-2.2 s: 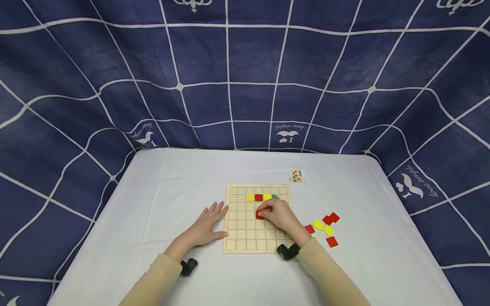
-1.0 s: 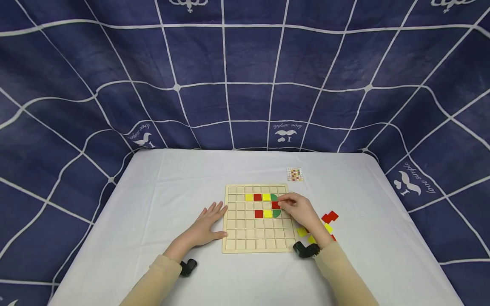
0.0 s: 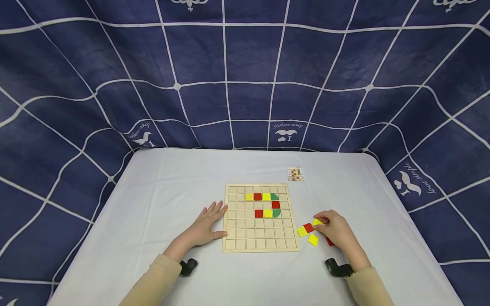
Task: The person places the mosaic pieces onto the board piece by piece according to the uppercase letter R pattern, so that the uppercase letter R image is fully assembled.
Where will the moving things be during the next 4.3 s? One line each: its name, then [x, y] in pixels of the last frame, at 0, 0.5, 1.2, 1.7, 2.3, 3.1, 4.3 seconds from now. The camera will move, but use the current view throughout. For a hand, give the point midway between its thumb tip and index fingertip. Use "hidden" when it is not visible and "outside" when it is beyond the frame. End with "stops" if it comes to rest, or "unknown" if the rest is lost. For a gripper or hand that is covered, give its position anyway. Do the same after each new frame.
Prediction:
yellow square tile: [317, 223] [316, 219] [267, 212] [250, 211] stops
right hand: [314, 227] [312, 223] [264, 213] [246, 213] [244, 215] [279, 210] [306, 232]

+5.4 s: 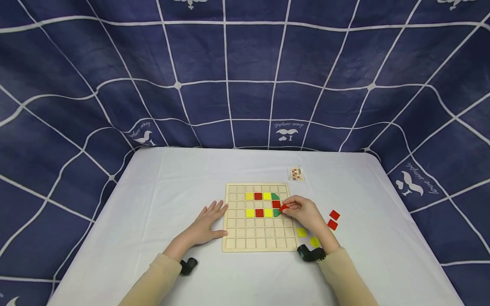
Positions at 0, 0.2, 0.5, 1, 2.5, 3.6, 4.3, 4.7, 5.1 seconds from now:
red square tile: [285, 207] [271, 204] [258, 203] [251, 204] stops
red square tile: [335, 215] [335, 215] [335, 215] [335, 215] hidden [336, 213] [293, 209] [268, 214] [253, 222]
right hand: [281, 210] [267, 207] [254, 204] [246, 205] [311, 204] [332, 216] [289, 211] [264, 216] [248, 224]

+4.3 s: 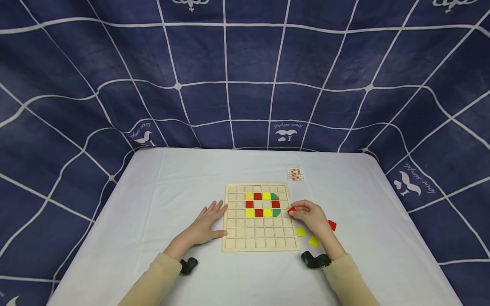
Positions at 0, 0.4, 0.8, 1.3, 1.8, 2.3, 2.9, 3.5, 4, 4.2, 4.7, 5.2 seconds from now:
red square tile: [292, 209] [268, 214] [253, 222] [250, 227] [249, 226] [251, 222] stops
right hand: [289, 211] [264, 216] [248, 223] [247, 227] [243, 231] [245, 226] [245, 225] [286, 219] [298, 232] [298, 234] [299, 237] [300, 230]

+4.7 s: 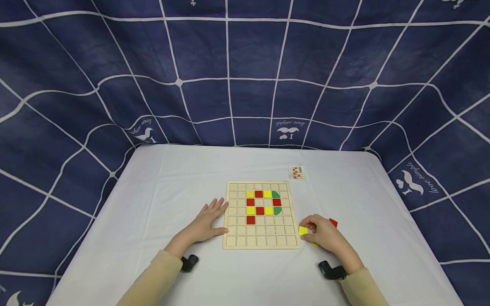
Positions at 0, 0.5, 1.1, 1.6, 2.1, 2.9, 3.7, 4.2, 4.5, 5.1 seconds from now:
yellow square tile: [303, 230] [302, 225] [265, 225] [251, 229] stops
red square tile: [334, 222] [334, 222] [334, 222] [334, 222] [334, 222] [334, 222] [333, 221] [336, 222] [326, 221] [280, 223]
right hand: [300, 236] [301, 228] [263, 227] [246, 233] [246, 232] [272, 224] [329, 223] [329, 226] [320, 224] [277, 227]

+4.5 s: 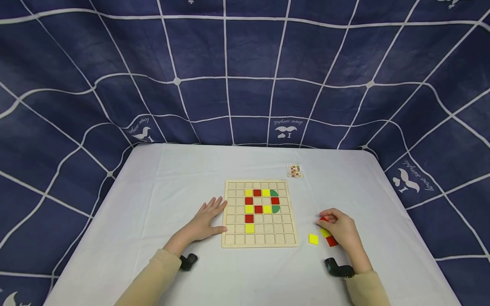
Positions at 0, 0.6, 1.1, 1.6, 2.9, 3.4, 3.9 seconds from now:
red square tile: [324, 219] [279, 221] [254, 233] [250, 239] stops
right hand: [318, 222] [275, 225] [250, 235] [244, 239] [277, 227] [307, 233] [311, 242]

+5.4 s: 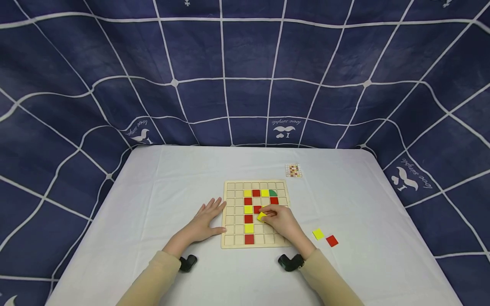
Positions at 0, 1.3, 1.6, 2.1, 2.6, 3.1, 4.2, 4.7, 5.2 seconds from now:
red square tile: [332, 241] [332, 241] [332, 241] [332, 241] [332, 239] [334, 233] [275, 222] [268, 227] [268, 228]
right hand: [258, 218] [267, 218] [287, 219] [323, 230] [328, 243] [327, 237] [271, 227] [263, 228] [264, 229]

